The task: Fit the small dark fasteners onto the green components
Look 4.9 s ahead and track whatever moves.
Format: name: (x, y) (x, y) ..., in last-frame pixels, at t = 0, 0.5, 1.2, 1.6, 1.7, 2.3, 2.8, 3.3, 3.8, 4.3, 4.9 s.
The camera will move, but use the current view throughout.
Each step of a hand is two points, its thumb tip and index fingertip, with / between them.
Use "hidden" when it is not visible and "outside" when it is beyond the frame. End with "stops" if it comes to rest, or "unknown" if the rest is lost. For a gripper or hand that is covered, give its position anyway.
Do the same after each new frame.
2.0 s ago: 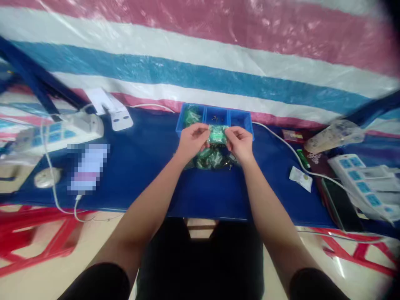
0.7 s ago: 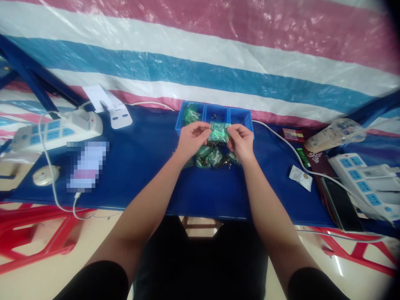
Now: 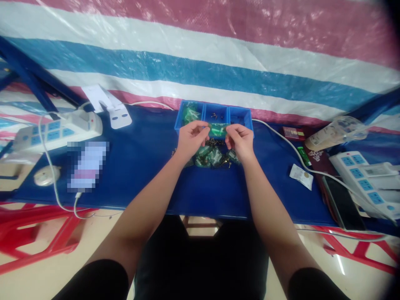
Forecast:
left hand: (211, 128)/(209, 127) (211, 131)/(211, 130) (209, 129)/(207, 119) (209, 129)/(207, 124) (209, 129)/(206, 125) (208, 127)/(207, 126) (207, 129)/(207, 124) (207, 129)/(207, 124) (208, 128)/(206, 127) (207, 129)/(206, 126) (210, 130)/(208, 128)
right hand: (228, 126)/(226, 132) (223, 130)/(224, 128) (222, 130)/(225, 122) (223, 128)/(226, 124) (223, 128)/(226, 125) (223, 128)/(226, 130) (223, 129)/(225, 127) (223, 129)/(227, 126) (223, 129)/(227, 128) (223, 129)/(224, 128) (226, 127)/(231, 126)

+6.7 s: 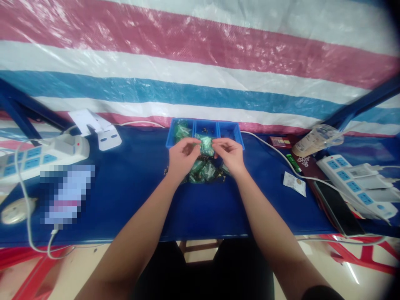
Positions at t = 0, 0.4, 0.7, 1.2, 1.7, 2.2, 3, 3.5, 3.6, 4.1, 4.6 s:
small green plastic bag: (206, 146) (178, 122) (183, 130) stops
small translucent greenish bag of parts: (226, 168) (226, 168) (227, 168) (226, 160) (211, 145) (206, 146) stops
left hand: (199, 147)/(201, 144) (180, 138)/(174, 126) (183, 140)/(183, 134) (193, 145)/(197, 142) (201, 146)/(198, 139) (200, 144)/(199, 143) (199, 144)/(200, 143) (199, 146)/(202, 146) (200, 147)/(201, 144) (201, 146)/(199, 140) (200, 146)/(199, 143)
right hand: (212, 145)/(213, 143) (221, 154)/(221, 157) (231, 169)/(233, 163) (229, 162)/(235, 160) (214, 150)/(220, 149) (213, 146)/(215, 146) (213, 146)/(215, 148) (216, 143)/(216, 145) (213, 146)/(217, 145) (212, 148)/(214, 144) (211, 148)/(213, 145)

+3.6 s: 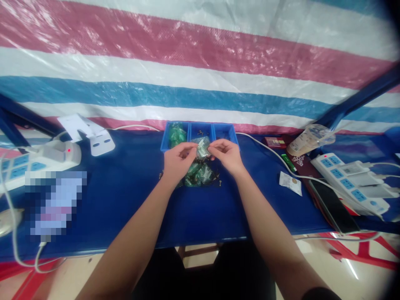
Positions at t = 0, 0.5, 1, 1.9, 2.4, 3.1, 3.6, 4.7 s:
small translucent greenish bag of parts: (203, 148) (202, 149) (202, 148) (203, 148) (204, 146) (202, 150) (200, 150) (162, 136)
left hand: (195, 150)/(197, 147) (196, 149)/(194, 143) (195, 149)/(194, 146) (196, 151)/(196, 147) (202, 153)/(200, 146) (198, 149)/(196, 149) (206, 156)/(202, 146) (165, 135)/(160, 133)
right hand: (208, 149)/(212, 147) (207, 150)/(209, 146) (206, 150)/(208, 147) (209, 149)/(214, 145) (208, 150)/(211, 145) (207, 148)/(209, 148) (206, 152)/(205, 149) (215, 154)/(215, 157)

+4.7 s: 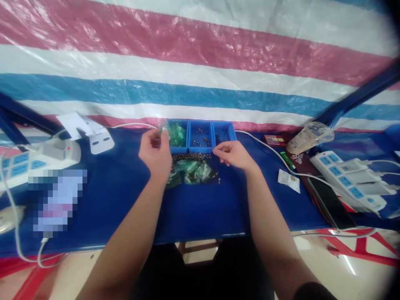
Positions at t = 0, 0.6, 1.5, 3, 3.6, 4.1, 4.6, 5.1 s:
left hand: (164, 133)/(159, 131) (174, 140)/(176, 138) (199, 150)/(199, 147) stops
right hand: (214, 152)/(214, 154) (222, 166)/(222, 167) (205, 152)/(206, 148) (204, 152)/(203, 146) stops

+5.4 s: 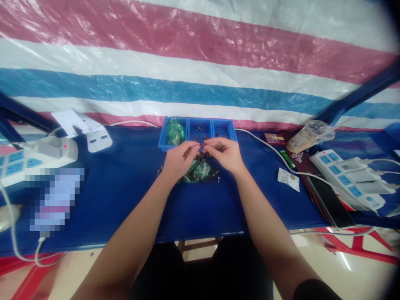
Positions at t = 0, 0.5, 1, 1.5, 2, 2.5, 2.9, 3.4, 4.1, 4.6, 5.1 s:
small dark fastener: (202, 145) (228, 133) hidden hidden hidden hidden hidden hidden hidden hidden hidden
small dark fastener: hidden hidden hidden hidden hidden hidden hidden hidden hidden (212, 164) (209, 152)
right hand: (205, 148)/(204, 143) (228, 135)/(228, 131) (230, 159)/(224, 156) (227, 161)/(221, 156) (222, 161)/(219, 159) (221, 162)/(215, 161) (242, 156)/(243, 157) (239, 160)/(237, 162) (226, 167)/(225, 167) (213, 167)/(213, 167) (213, 153)/(213, 153)

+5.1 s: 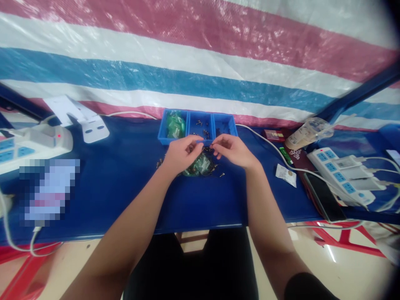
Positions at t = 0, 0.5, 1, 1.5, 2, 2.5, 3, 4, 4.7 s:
small dark fastener: (210, 146) (203, 140) stops
right hand: (214, 146)/(214, 147) (206, 144)/(205, 140) stops

